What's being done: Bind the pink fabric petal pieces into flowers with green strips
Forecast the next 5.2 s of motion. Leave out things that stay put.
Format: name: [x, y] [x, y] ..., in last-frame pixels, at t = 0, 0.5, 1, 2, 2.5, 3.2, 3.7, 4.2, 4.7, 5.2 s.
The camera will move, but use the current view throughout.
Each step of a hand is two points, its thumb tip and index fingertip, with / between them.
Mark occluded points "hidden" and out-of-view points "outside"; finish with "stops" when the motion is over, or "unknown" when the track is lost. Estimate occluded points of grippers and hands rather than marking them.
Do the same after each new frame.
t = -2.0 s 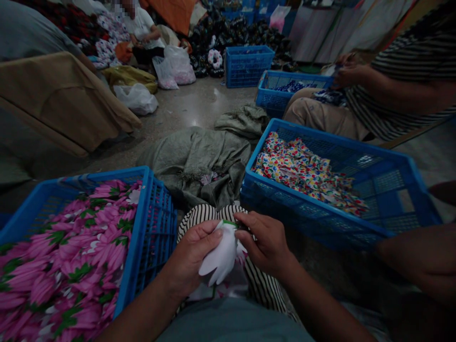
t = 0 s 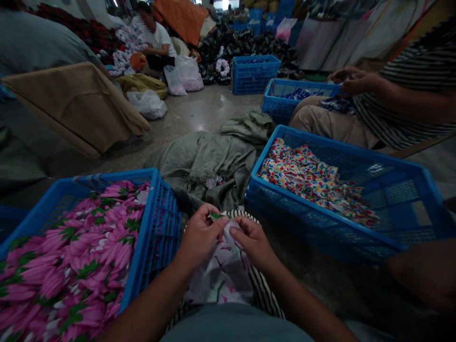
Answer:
pink and white fabric flower with green base: [224, 237] [231, 244] [220, 240] [219, 237] [222, 230] [224, 228] [219, 230] hidden hidden hidden
small scissors with pink handles: [253, 219] [250, 221] [263, 220] [252, 221] hidden hidden [253, 226] [263, 226] [254, 236] [253, 237]
left hand: [228, 218]/[222, 218] [225, 226]/[227, 225] [215, 217]/[209, 217] [216, 217]/[214, 217] [212, 208]/[215, 213] [220, 223]/[222, 229] [205, 216]/[210, 220] unknown
right hand: [232, 228]/[232, 229] [239, 222]/[242, 231] [253, 215]/[252, 226] [252, 216]/[240, 217] [232, 228]/[229, 229] [235, 223]/[236, 236] [241, 226]/[241, 236] [250, 223]/[251, 236] [243, 237]/[243, 249] [232, 254]/[228, 252]

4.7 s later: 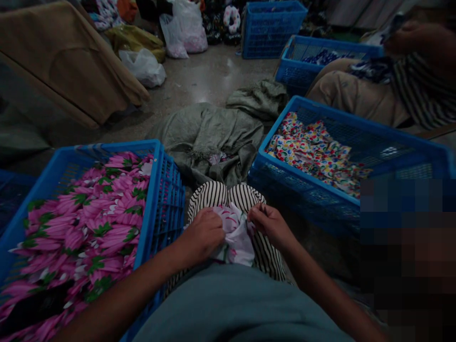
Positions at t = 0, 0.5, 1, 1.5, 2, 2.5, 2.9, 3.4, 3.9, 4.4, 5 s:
pink and white fabric flower with green base: [230, 224] [226, 226] [224, 229] [229, 226] [226, 233] [243, 244] [243, 246] [244, 246] [247, 234] [246, 228] [240, 229]
left hand: [227, 237]/[229, 244] [217, 224]/[220, 223] [217, 216]/[216, 212] [211, 217]/[217, 199] [226, 217]/[228, 223] [243, 222]/[242, 221] [243, 219]/[241, 223] [246, 220]/[242, 223] [247, 225]/[246, 228] [244, 214]/[242, 218] [238, 214]/[237, 219]
right hand: [250, 208]/[249, 219] [238, 222]/[234, 220] [237, 219]/[231, 215] [243, 209]/[242, 213] [246, 208]/[239, 213] [251, 221]/[238, 224] [249, 222]/[240, 218] [253, 215]/[246, 218] [252, 201]/[253, 207] [252, 213]/[253, 210] [277, 182]/[278, 187]

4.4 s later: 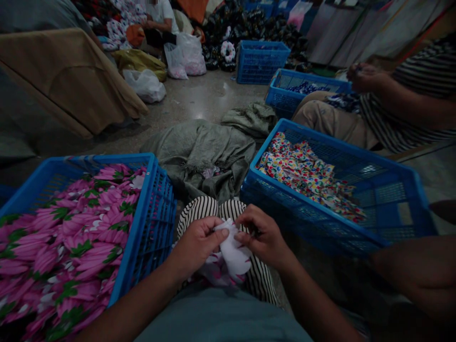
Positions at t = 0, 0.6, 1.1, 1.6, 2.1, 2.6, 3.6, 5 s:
pink and white fabric flower with green base: [234, 247] [228, 247] [230, 237] [223, 236] [217, 253] [217, 264] [220, 267] [217, 241]
left hand: [232, 232]/[230, 236] [226, 231]/[225, 236] [227, 227]/[219, 230] [220, 220]/[217, 224] [223, 228]/[223, 229] [227, 240]/[229, 242] [227, 244]/[228, 238] [223, 217]/[219, 225]
right hand: [241, 231]/[241, 228] [267, 198]/[267, 203] [242, 213]/[245, 221] [238, 218]/[239, 221] [234, 233]/[229, 232] [231, 243]/[229, 248] [237, 238]/[232, 246] [252, 220]/[251, 223]

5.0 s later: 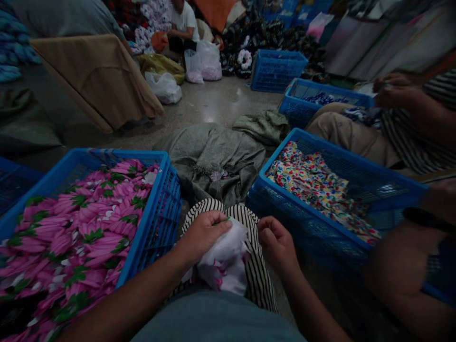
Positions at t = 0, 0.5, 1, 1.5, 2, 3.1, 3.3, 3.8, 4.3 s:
pink and white fabric flower with green base: [225, 244] [245, 222] [244, 233] [242, 225] [240, 227] [223, 221] [218, 230] hidden hidden
small scissors with pink handles: hidden hidden hidden hidden hidden [241, 258] [228, 273] [265, 242] [248, 236]
right hand: [262, 228]/[260, 231] [252, 234]/[243, 228] [248, 216]/[242, 220] [252, 217]/[247, 222] [251, 216]/[247, 221] [241, 216]/[237, 229] [221, 225]/[224, 242] [263, 217]/[263, 227] [235, 234]/[232, 233]

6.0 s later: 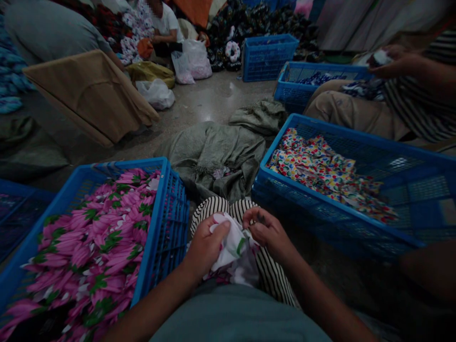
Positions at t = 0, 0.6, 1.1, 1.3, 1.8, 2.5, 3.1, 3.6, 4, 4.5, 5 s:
pink and white fabric flower with green base: [228, 239] [223, 249] [228, 249] [230, 248] [238, 257] [240, 263] [239, 254] [225, 241] [224, 239] [226, 235] [232, 237]
small scissors with pink handles: [255, 222] hidden hidden hidden hidden hidden hidden [249, 231] [245, 237] [238, 243] [263, 224]
left hand: [231, 221]/[231, 225] [236, 228]/[235, 235] [241, 235]/[236, 249] [241, 239]/[236, 251] [233, 260]/[237, 274] [236, 269]/[242, 284] [244, 255]/[238, 270] [222, 210]/[219, 219] stops
right hand: [248, 225]/[244, 222] [247, 223]/[242, 227] [240, 234]/[234, 234] [245, 227]/[241, 235] [256, 250]/[251, 261] [257, 257]/[256, 273] [258, 226]/[256, 247] [245, 234]/[239, 230] [243, 243]/[238, 234] [238, 245]/[231, 234] [255, 222]/[257, 227]

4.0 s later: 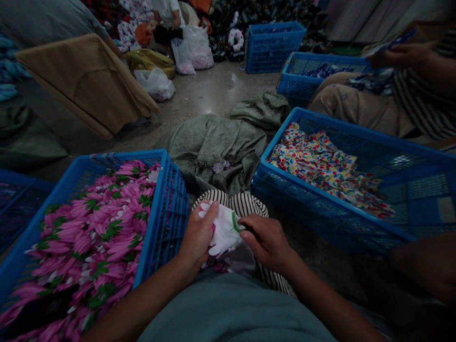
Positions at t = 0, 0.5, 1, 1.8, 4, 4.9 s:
pink and white fabric flower with green base: [222, 229] [225, 226] [230, 227] [234, 236] [229, 216] [194, 197]
small scissors with pink handles: [244, 228] [237, 233] [262, 216] hidden [248, 251] [229, 245]
left hand: [219, 202]/[216, 209] [224, 202]/[221, 209] [222, 202]/[218, 209] [230, 209]/[227, 216] unknown
right hand: [242, 233]/[236, 225] [236, 235]/[229, 225] [254, 214]/[256, 219] [251, 216]/[245, 224] [244, 201]/[250, 223] [220, 214]/[220, 218]

